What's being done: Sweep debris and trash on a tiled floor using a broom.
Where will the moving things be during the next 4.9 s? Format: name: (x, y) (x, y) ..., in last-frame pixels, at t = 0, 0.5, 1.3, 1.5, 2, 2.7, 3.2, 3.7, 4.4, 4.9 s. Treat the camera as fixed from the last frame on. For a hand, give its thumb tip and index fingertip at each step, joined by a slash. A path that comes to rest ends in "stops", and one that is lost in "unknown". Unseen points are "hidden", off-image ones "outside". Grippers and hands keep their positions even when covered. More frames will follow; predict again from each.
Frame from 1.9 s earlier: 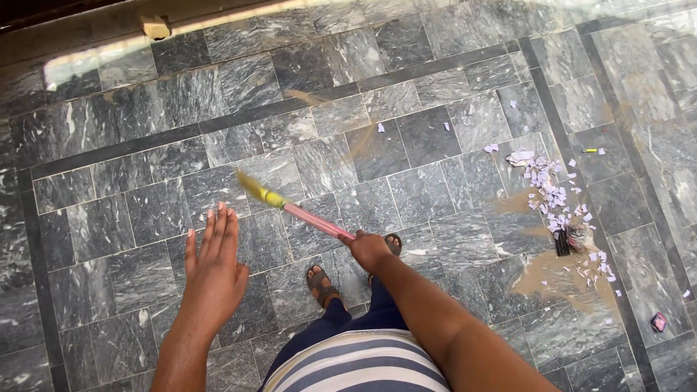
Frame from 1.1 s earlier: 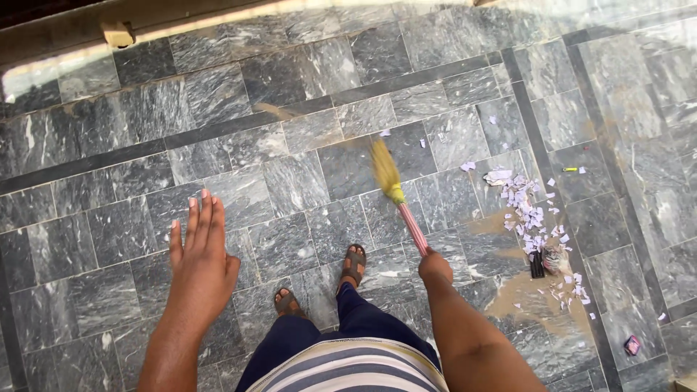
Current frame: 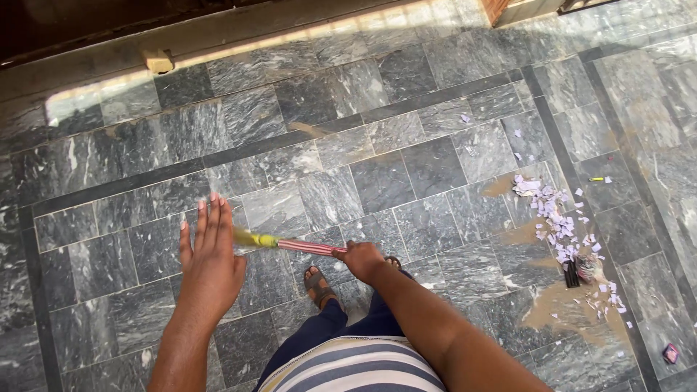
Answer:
broom with pink striped handle and yellow bristles: (283, 244) (336, 188) (464, 112) (365, 98) (250, 203) (423, 148) (393, 93) (247, 204) (426, 109) (258, 136)
left hand: (238, 257)/(225, 200) (227, 232)/(216, 174) (283, 166)/(273, 106) (249, 170)/(238, 110) (168, 182)/(151, 123) (196, 153)/(193, 98) (210, 142)/(199, 82) (177, 195)/(157, 135) (157, 180)/(138, 122) (150, 177)/(127, 122)
right hand: (348, 259)/(334, 252) (379, 222)/(376, 219) (458, 182)/(471, 173) (403, 178)/(407, 161) (305, 209)/(292, 203) (440, 190)/(445, 187) (397, 168)/(402, 169) (307, 207)/(295, 202) (431, 170)/(442, 174) (330, 177)/(337, 168)

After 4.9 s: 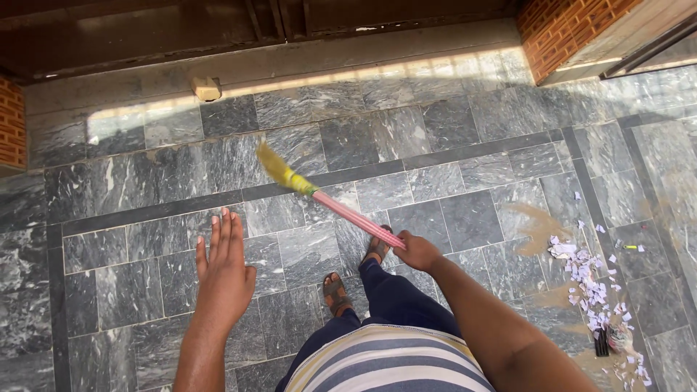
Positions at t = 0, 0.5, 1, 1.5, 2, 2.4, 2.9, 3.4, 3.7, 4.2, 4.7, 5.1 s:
broom with pink striped handle and yellow bristles: (323, 198) (306, 201) (451, 167) (476, 111) (301, 155) (363, 135) (472, 98) (307, 96) (224, 106) (291, 96) (292, 57) (289, 102)
left hand: (246, 267)/(233, 213) (243, 237)/(228, 182) (296, 156)/(287, 103) (311, 136)/(310, 81) (259, 137)/(255, 83) (229, 120)/(225, 65) (226, 106)/(225, 48) (180, 111)/(168, 53) (147, 137)/(135, 82) (135, 142)/(122, 89) (153, 127)/(147, 77) (156, 130)/(151, 79)
right hand: (395, 250)/(400, 238) (355, 216)/(344, 212) (476, 209)/(475, 205) (464, 179)/(476, 179) (361, 182)/(351, 173) (404, 163)/(405, 171) (450, 146)/(459, 153) (351, 157)/(362, 155) (283, 142)/(292, 141) (317, 129)/(322, 127) (319, 117)/(320, 108) (324, 138)/(326, 143)

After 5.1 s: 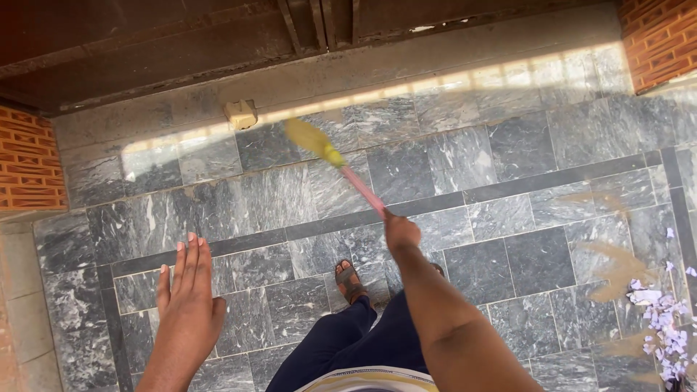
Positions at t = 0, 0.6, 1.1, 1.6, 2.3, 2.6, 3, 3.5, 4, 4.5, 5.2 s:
broom with pink striped handle and yellow bristles: (343, 168) (472, 118) (382, 153) (587, 102) (394, 93) (304, 85) (323, 65) (272, 3) (278, 77) (367, 19) (265, 55)
left hand: (214, 299)/(201, 239) (267, 261)/(266, 196) (334, 219)/(331, 152) (410, 168)/(412, 101) (318, 164)/(303, 100) (248, 138)/(229, 73) (186, 143)/(165, 84) (175, 105)/(152, 42) (166, 147)/(132, 88) (179, 124)/(141, 62) (164, 127)/(133, 56)
right hand: (387, 215)/(387, 215) (485, 202)/(490, 188) (437, 201)/(427, 184) (580, 150)/(586, 158) (473, 144)/(482, 139) (390, 113)/(388, 100) (357, 88)/(361, 89) (346, 18)/(344, 10) (330, 69)/(324, 66) (385, 4)/(390, 7) (333, 36)/(325, 44)

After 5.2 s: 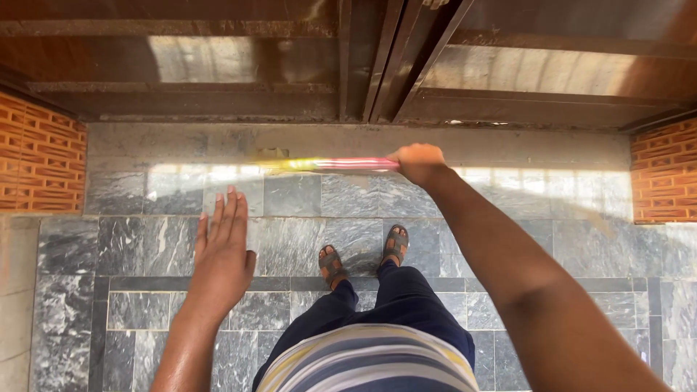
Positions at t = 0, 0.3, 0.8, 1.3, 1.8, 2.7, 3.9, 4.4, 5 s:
broom with pink striped handle and yellow bristles: (331, 164) (425, 165) (380, 137) (467, 170) (502, 170) (468, 189) (447, 201) (382, 184) (481, 218)
left hand: (246, 253)/(238, 195) (230, 269)/(226, 211) (268, 242)/(271, 183) (286, 254)/(290, 197) (378, 210)/(388, 154) (278, 215)/(285, 157) (241, 230)/(243, 173) (279, 219)/(292, 163) (286, 225)/(301, 169)
right hand: (397, 165)/(386, 167) (450, 170)/(449, 166) (440, 134)/(437, 133) (486, 194)/(480, 169) (548, 216)/(549, 230) (463, 232)/(458, 242) (447, 239)/(443, 243) (417, 240)/(411, 244) (478, 252)/(474, 262)

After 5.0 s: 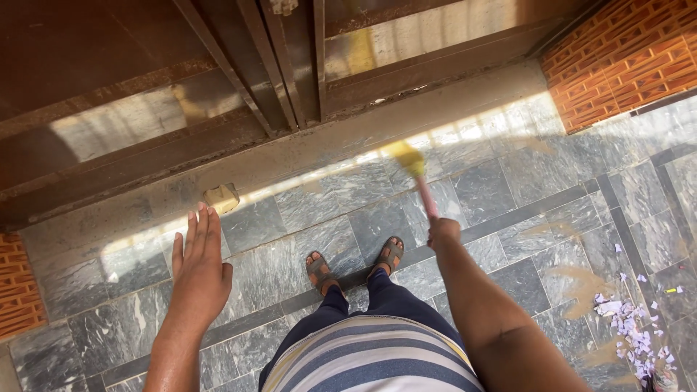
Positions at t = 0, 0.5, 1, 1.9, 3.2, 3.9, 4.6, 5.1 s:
broom with pink striped handle and yellow bristles: (421, 183) (402, 158) (261, 199) (404, 149) (198, 187) (218, 175) (403, 141) (315, 185)
left hand: (218, 267)/(209, 210) (244, 235)/(242, 178) (183, 301)/(164, 246) (183, 292)/(168, 238) outside/(100, 355) (171, 333)/(134, 287) (198, 293)/(183, 234) (255, 235)/(257, 176)
right hand: (430, 215)/(430, 226) (442, 215)/(436, 219) (332, 232)/(328, 235) (373, 210)/(368, 218) (233, 164)/(233, 160) (281, 163)/(279, 155) (411, 181)/(409, 182) (368, 224)/(367, 219)

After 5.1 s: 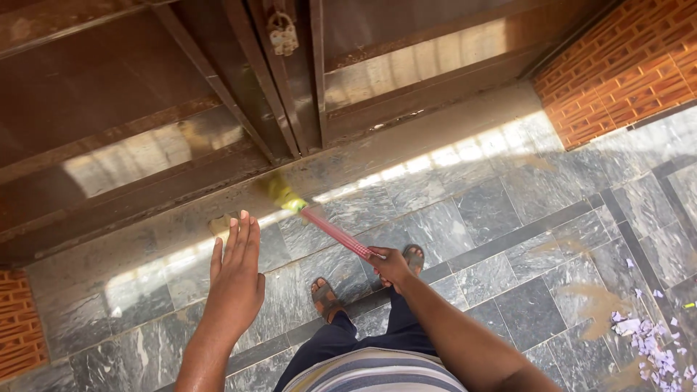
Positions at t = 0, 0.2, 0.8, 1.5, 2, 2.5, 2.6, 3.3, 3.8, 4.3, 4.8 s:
broom with pink striped handle and yellow bristles: (314, 217) (321, 220) (461, 153) (516, 149) (415, 175) (532, 142) (535, 140) (509, 126) (607, 123) (555, 93) (592, 103)
left hand: (252, 275)/(253, 215) (273, 260)/(275, 202) (380, 203)/(384, 149) (452, 152)/(467, 103) (438, 159)/(453, 111) (418, 169)/(434, 120) (426, 162)/(445, 115) (511, 122)/(526, 75) (558, 92)/(576, 45) (559, 80)/(578, 42) (555, 76)/(578, 39)
right hand: (368, 254)/(367, 248) (377, 241)/(377, 232) (494, 187)/(494, 189) (512, 204)/(506, 211) (468, 215)/(468, 213) (524, 187)/(523, 194) (536, 189)/(537, 194) (549, 158)/(548, 163) (595, 158)/(591, 169) (553, 145)/(549, 148) (561, 143)/(556, 152)

